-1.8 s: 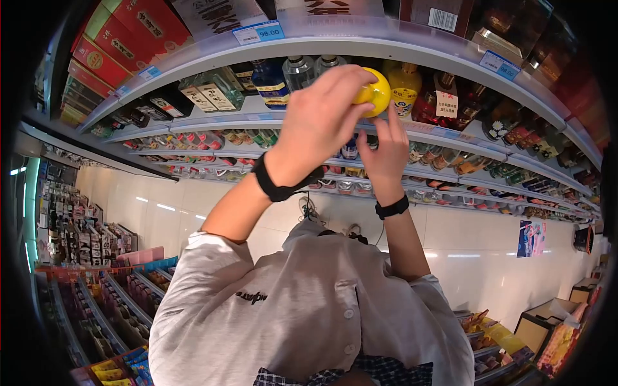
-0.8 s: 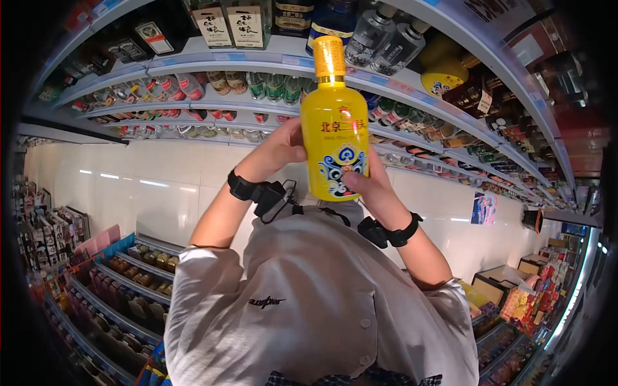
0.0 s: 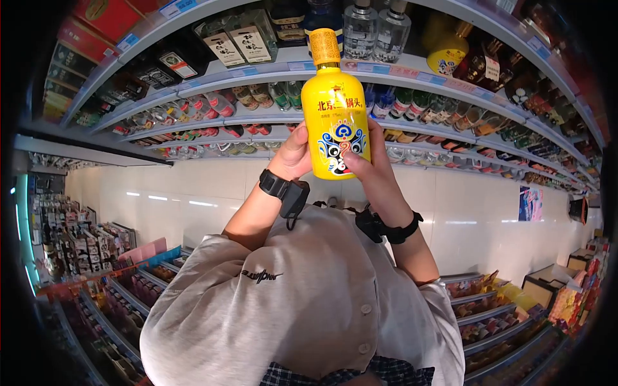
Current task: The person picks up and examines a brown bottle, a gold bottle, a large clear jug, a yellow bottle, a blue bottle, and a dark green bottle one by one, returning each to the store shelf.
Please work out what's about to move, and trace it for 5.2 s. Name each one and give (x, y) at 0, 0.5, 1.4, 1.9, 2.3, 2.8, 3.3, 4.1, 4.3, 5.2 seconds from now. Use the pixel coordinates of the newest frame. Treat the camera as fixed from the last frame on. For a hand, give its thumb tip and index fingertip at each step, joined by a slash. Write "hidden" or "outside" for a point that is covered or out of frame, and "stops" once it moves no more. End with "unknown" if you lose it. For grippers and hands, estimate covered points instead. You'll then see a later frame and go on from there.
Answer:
yellow liquor bottle: (334, 114) (348, 119) (359, 111) (358, 108) (365, 112) (350, 115) (380, 114) (445, 89) (446, 64) (438, 47)
left hand: (298, 128)/(339, 111) (323, 128)/(349, 114) (343, 117)/(363, 106) (352, 120)/(363, 91) (345, 114)/(368, 105) (324, 111)/(357, 109) (374, 114)/(377, 100) (451, 110)/(437, 69) (458, 96)/(442, 45) (442, 67)/(427, 30)
right hand: (340, 154)/(356, 116) (333, 164)/(365, 126) (392, 133)/(364, 131) (362, 141)/(355, 124) (388, 138)/(360, 141) (366, 135)/(349, 140) (382, 142)/(382, 135) (470, 125)/(448, 123) (469, 108)/(474, 87) (443, 69)/(452, 53)

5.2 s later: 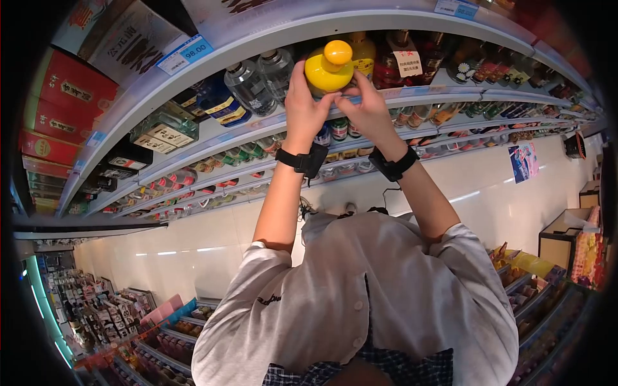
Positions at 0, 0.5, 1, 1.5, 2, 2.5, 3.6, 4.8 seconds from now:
blue swing-top bottle: (190, 103) (190, 103) (190, 103) (190, 103) (190, 103) (190, 103) (191, 111) (147, 147)
left hand: (339, 92)/(304, 60) (339, 94)/(312, 68) (335, 93)/(308, 79) (236, 107)/(230, 98) (183, 113)/(179, 110) (178, 92)/(180, 85) (172, 107)/(174, 104) (141, 167)/(131, 157)
right hand: (336, 98)/(349, 69) (338, 103)/(351, 76) (339, 108)/(350, 78) (345, 110)/(345, 93) (251, 148)/(247, 146) (180, 166)/(181, 162) (196, 130)/(197, 115) (178, 164)/(175, 154)

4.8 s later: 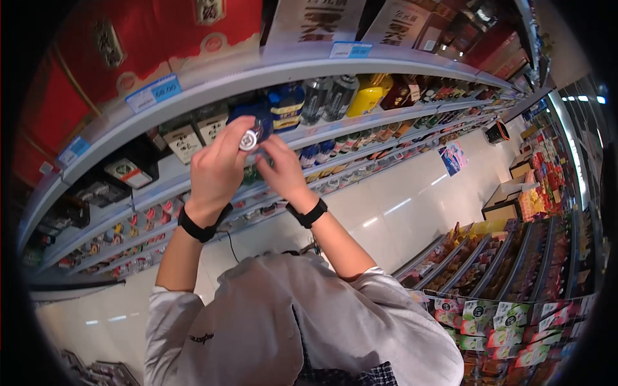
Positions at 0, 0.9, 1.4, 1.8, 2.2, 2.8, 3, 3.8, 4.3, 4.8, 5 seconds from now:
blue swing-top bottle: (250, 124) (275, 172) (316, 182) (394, 217) (454, 262) (474, 300) (477, 303) (467, 304) (458, 309) (450, 303) (441, 298)
left hand: (249, 143)/(251, 123) (251, 125)/(251, 104) (285, 176)/(314, 172) (377, 200)/(405, 217) (458, 240)/(465, 263) (486, 277)/(478, 302) (488, 303)/(484, 300) (477, 300)/(472, 299) (470, 307)/(463, 305) (461, 299)/(461, 298) (454, 297)/(458, 297)
right hand: (261, 157)/(259, 144) (306, 188)/(270, 176) (352, 191)/(312, 183) (416, 245)/(393, 232) (460, 294)/(451, 273) (471, 324)/(476, 323) (460, 314)/(478, 319) (468, 328)/(463, 311) (459, 321)/(455, 314) (458, 324)/(447, 307) (450, 313)/(440, 299)

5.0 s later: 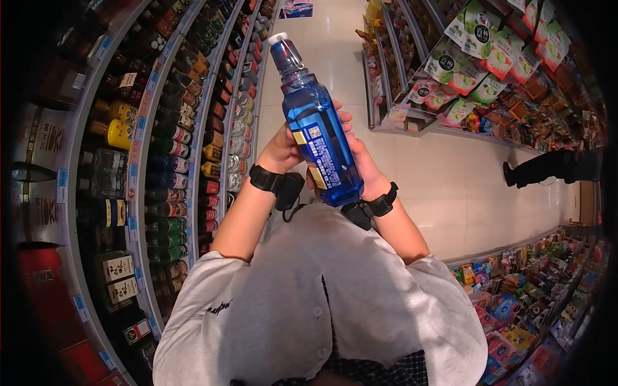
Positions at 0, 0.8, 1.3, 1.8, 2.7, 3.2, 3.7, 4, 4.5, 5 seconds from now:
blue swing-top bottle: (320, 130) (295, 140) (227, 168) (155, 231) (119, 244) (111, 236) (109, 242) stops
left hand: (283, 133)/(335, 103) (301, 149)/(281, 127) (216, 161)/(211, 158) (162, 240)/(139, 231) (120, 262)/(100, 260) (112, 251)/(100, 257) (109, 249)/(99, 255) (111, 246)/(104, 254) (111, 248)/(102, 257) (106, 263)/(100, 266)
right hand: (349, 130)/(311, 137) (306, 112)/(308, 90) (234, 176)/(227, 140) (171, 230)/(141, 210) (123, 237)/(101, 238) (117, 241)/(99, 233) (111, 221)/(100, 223) (100, 208)/(89, 203) (105, 218)/(101, 206) (104, 217)/(106, 201)

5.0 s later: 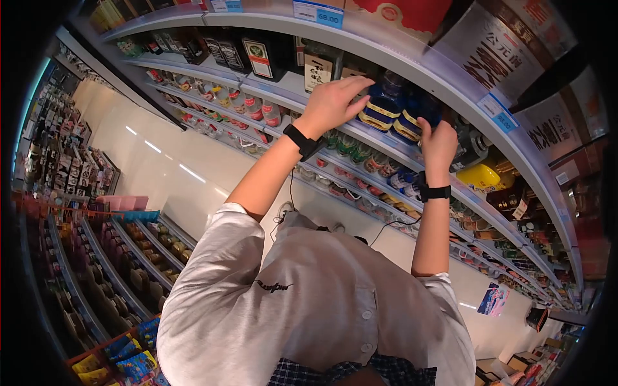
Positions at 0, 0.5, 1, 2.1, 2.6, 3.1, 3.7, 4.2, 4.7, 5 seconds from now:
dark green Jägermeister bottle: hidden hidden hidden (289, 60) (289, 58) (286, 56) (262, 58) (225, 49) (244, 101) (282, 130)
left hand: (367, 98)/(367, 82) (283, 53)/(283, 48) (314, 32)/(316, 21) (300, 33)/(304, 29) (301, 33)/(298, 27) (297, 43)/(283, 32) (274, 57)/(263, 43) (222, 47)/(216, 30) (232, 51)/(250, 43) (267, 96)/(290, 89)
right hand: (419, 118)/(434, 131) (309, 101)/(309, 97) (274, 75)/(290, 62) (280, 72)/(300, 63) (283, 78)/(309, 65) (282, 79)/(306, 66) (271, 107)/(290, 76) (287, 104)/(302, 84) (257, 138)/(269, 121) (273, 164)/(290, 152)

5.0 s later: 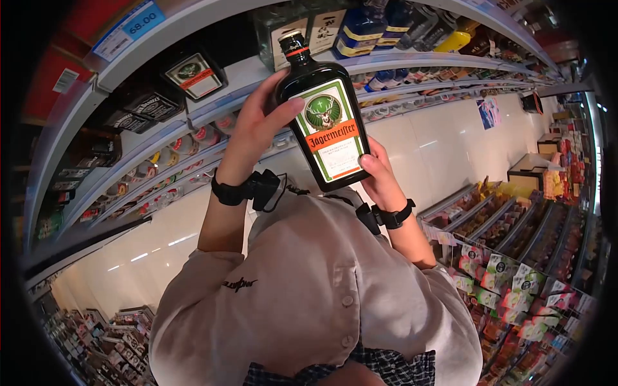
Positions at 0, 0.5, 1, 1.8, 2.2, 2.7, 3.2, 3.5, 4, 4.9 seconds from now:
dark green Jägermeister bottle: (323, 120) (419, 157) (449, 179) (454, 184) (440, 180) (430, 174) (450, 185) (445, 183) (441, 179) (449, 189)
left hand: (296, 97)/(290, 74) (403, 131)/(405, 115) (459, 176)/(453, 159) (446, 187)/(442, 157) (434, 169)/(434, 161) (424, 160)/(420, 164) (446, 182)/(440, 164) (440, 187)/(447, 168) (436, 200)/(438, 152) (449, 172)/(437, 167)
right hand: (364, 158)/(342, 134) (443, 181)/(416, 169) (459, 199)/(447, 180) (467, 208)/(448, 191) (458, 196)/(436, 188) (447, 193)/(425, 189) (461, 208)/(440, 192) (459, 200)/(438, 188) (451, 206)/(449, 179) (456, 199)/(447, 189)

